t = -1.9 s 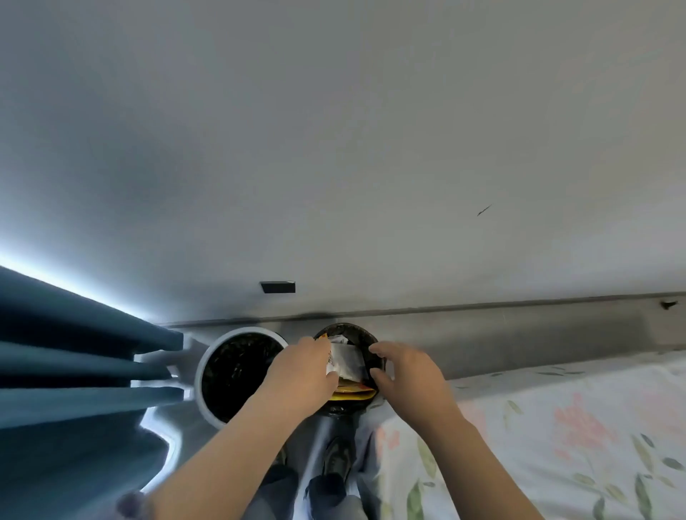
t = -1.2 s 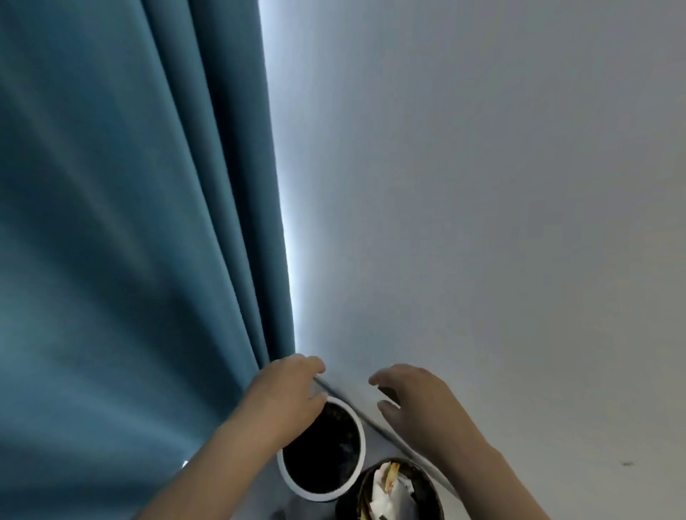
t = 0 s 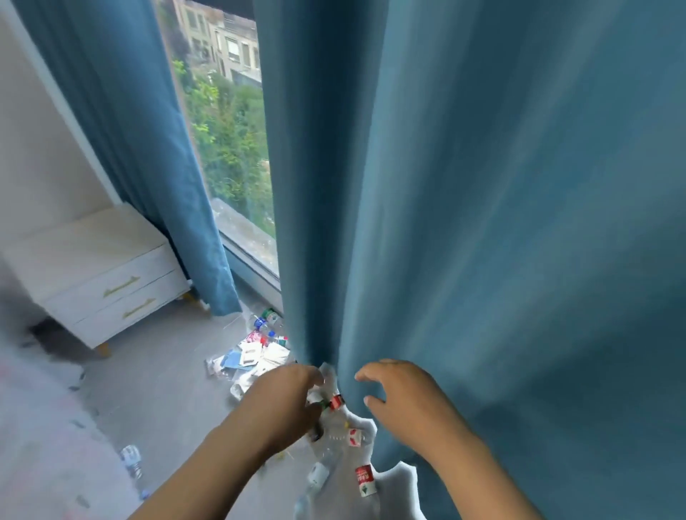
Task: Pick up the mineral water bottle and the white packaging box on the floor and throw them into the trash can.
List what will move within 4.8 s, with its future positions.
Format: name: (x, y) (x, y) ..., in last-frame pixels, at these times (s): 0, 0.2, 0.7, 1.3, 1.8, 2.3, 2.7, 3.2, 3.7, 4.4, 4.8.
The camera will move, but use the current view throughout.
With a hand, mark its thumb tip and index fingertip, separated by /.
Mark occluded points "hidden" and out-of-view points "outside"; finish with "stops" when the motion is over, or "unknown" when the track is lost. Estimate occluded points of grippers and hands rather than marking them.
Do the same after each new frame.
left hand: (326, 396)/(334, 374) (281, 387)/(285, 365) (169, 376)/(173, 355) (66, 301)/(81, 290) (88, 210)/(98, 208) (146, 173)/(156, 174) (175, 168)/(183, 174) (191, 212)/(202, 218) (230, 280)/(238, 282) (259, 317)/(266, 318) (260, 320)/(267, 318)
right hand: (366, 387)/(351, 370) (326, 372)/(309, 363) (224, 348)/(204, 340) (139, 290)/(128, 284) (149, 215)/(142, 210) (186, 187)/(184, 186) (193, 188)/(200, 189) (193, 243)/(205, 240) (230, 310)/(240, 307) (253, 342)/(260, 339) (254, 345)/(262, 341)

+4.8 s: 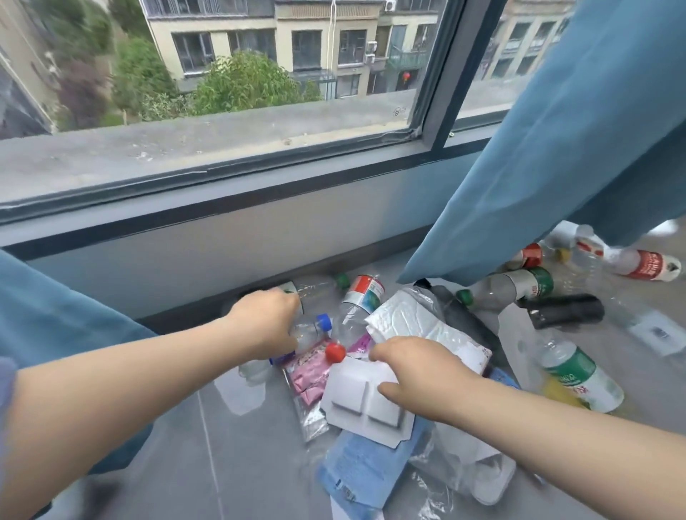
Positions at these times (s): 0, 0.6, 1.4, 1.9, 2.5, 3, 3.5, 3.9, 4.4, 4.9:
clear water bottle with blue label and cap: (294, 345) (291, 350) (288, 355) (287, 371) (279, 373) (282, 373) (281, 369) (282, 371) (298, 365) (356, 279)
white packaging box with blue and clear wrappers: (366, 401) (361, 399) (363, 409) (380, 480) (359, 477) (369, 473) (384, 394) (385, 407) (396, 395) (476, 301)
left hand: (288, 333)/(288, 312) (295, 368)/(278, 341) (292, 372)/(280, 347) (289, 393)/(277, 363) (284, 394)/(272, 362) (286, 395)/(274, 362) (289, 389)/(276, 357) (290, 390)/(278, 356) (303, 388)/(290, 358) (366, 307)/(351, 277)
right hand: (383, 376)/(367, 349) (373, 404)/(377, 356) (377, 422)/(387, 397) (398, 486)/(405, 468) (386, 448)/(370, 419) (399, 453)/(384, 437) (398, 416)/(396, 372) (398, 427)/(408, 395) (401, 421)/(400, 359) (484, 330)/(491, 305)

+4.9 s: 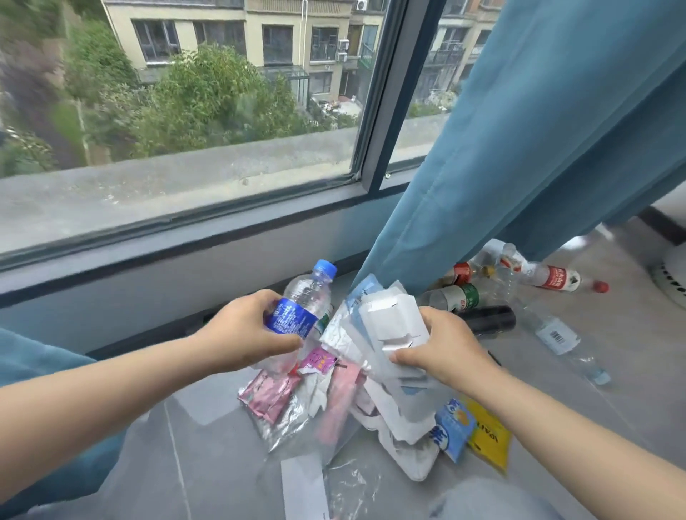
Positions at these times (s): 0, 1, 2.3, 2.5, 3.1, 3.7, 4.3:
clear water bottle with blue label and cap: (294, 316) hidden hidden hidden outside outside outside
white packaging box with blue and clear wrappers: (392, 327) hidden hidden hidden hidden hidden outside

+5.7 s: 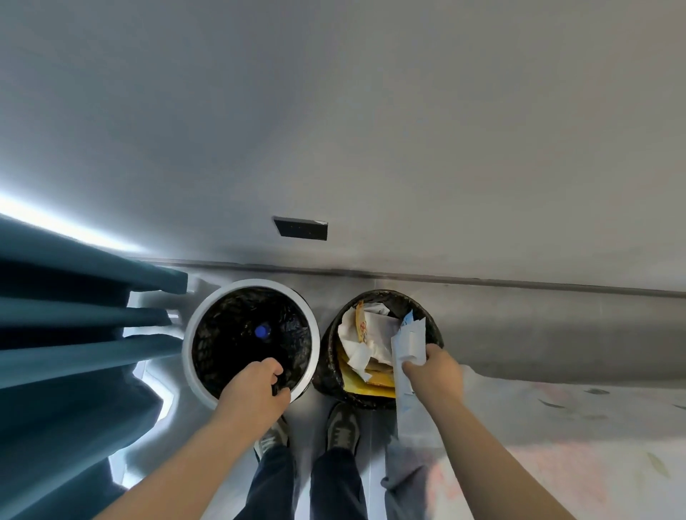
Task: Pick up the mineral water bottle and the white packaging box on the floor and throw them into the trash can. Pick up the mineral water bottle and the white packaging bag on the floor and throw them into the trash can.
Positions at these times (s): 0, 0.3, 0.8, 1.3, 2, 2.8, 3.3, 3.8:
white packaging box with blue and clear wrappers: (409, 350) (386, 328) (377, 332) (377, 332) (377, 332) hidden hidden hidden
left hand: (288, 383)/(282, 363) (300, 376)/(294, 359) (315, 364)/(309, 346) (230, 400)/(234, 340) unknown
right hand: (409, 361)/(415, 358) (391, 353)/(395, 337) (401, 376)/(395, 363) (375, 429)/(358, 393) unknown

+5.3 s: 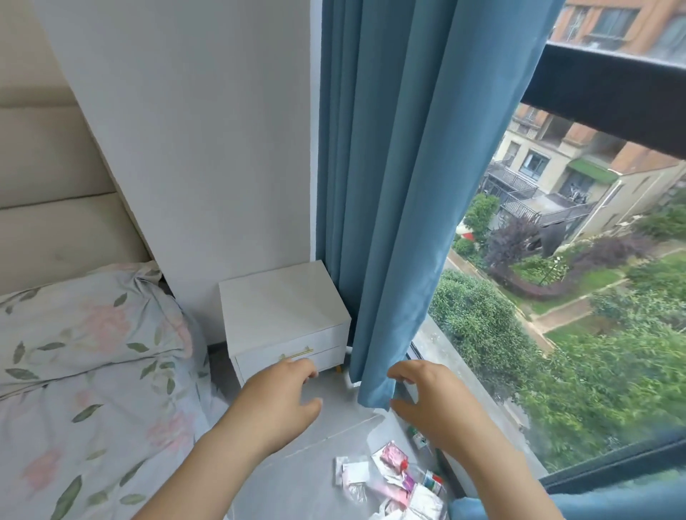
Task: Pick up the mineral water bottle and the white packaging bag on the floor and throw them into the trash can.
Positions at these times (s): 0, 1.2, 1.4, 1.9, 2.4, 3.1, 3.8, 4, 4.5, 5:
clear water bottle with red label and cap: (427, 479) (427, 479) (427, 479) (427, 479) (427, 479) (427, 479) (425, 475) (428, 475) (429, 474) (416, 451)
left hand: (324, 388)/(322, 365) (443, 324)/(457, 327) (446, 360)/(462, 367) (430, 426)/(439, 434) (416, 453)/(421, 454) (413, 468)/(422, 468) (414, 467)/(420, 464) (418, 470)/(423, 463) (420, 473)/(424, 465) (404, 453)/(410, 445)
right hand: (396, 395)/(385, 372) (454, 369)/(468, 366) (451, 414)/(464, 413) (432, 472)/(442, 472) (420, 500)/(429, 499) (424, 512)/(431, 513) (421, 512)/outside (423, 511)/(437, 519) (429, 514)/(435, 519) (422, 508)/(425, 513)

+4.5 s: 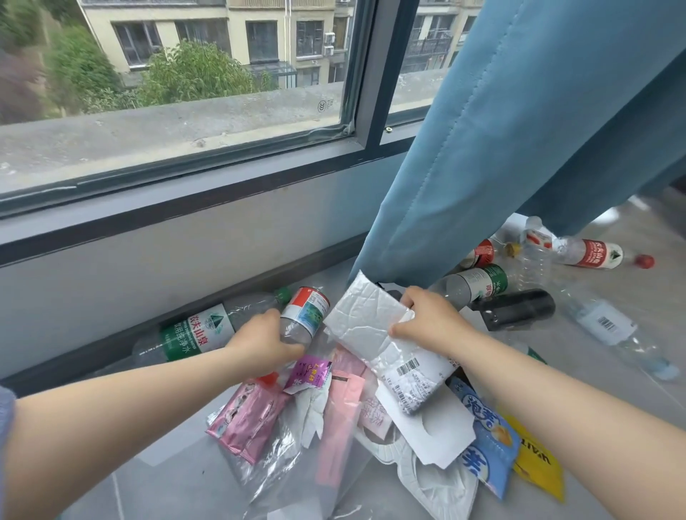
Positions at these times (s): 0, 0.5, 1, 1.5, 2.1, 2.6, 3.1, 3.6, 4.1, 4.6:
clear water bottle with red label and cap: (299, 323) (253, 354) (210, 378) (211, 384) (236, 387) (247, 385) (251, 357) (329, 256) hidden hidden
white padded mailer bag with clear pink wrapper: (386, 342) (384, 357) (337, 441) (324, 453) (387, 405) (404, 377) (403, 365) (494, 320) hidden hidden
left hand: (305, 343)/(284, 330) (263, 389)/(238, 369) (218, 420)/(200, 396) (214, 425)/(200, 398) (237, 421)/(224, 397) (251, 424)/(236, 394) (251, 403)/(245, 367) (334, 316)/(311, 279) unknown
right hand: (392, 327)/(402, 314) (397, 341)/(404, 334) (344, 441)/(357, 426) (334, 438)/(337, 427) (390, 400)/(373, 355) (409, 378)/(397, 342) (417, 360)/(403, 337) (519, 311)/(501, 267) unknown

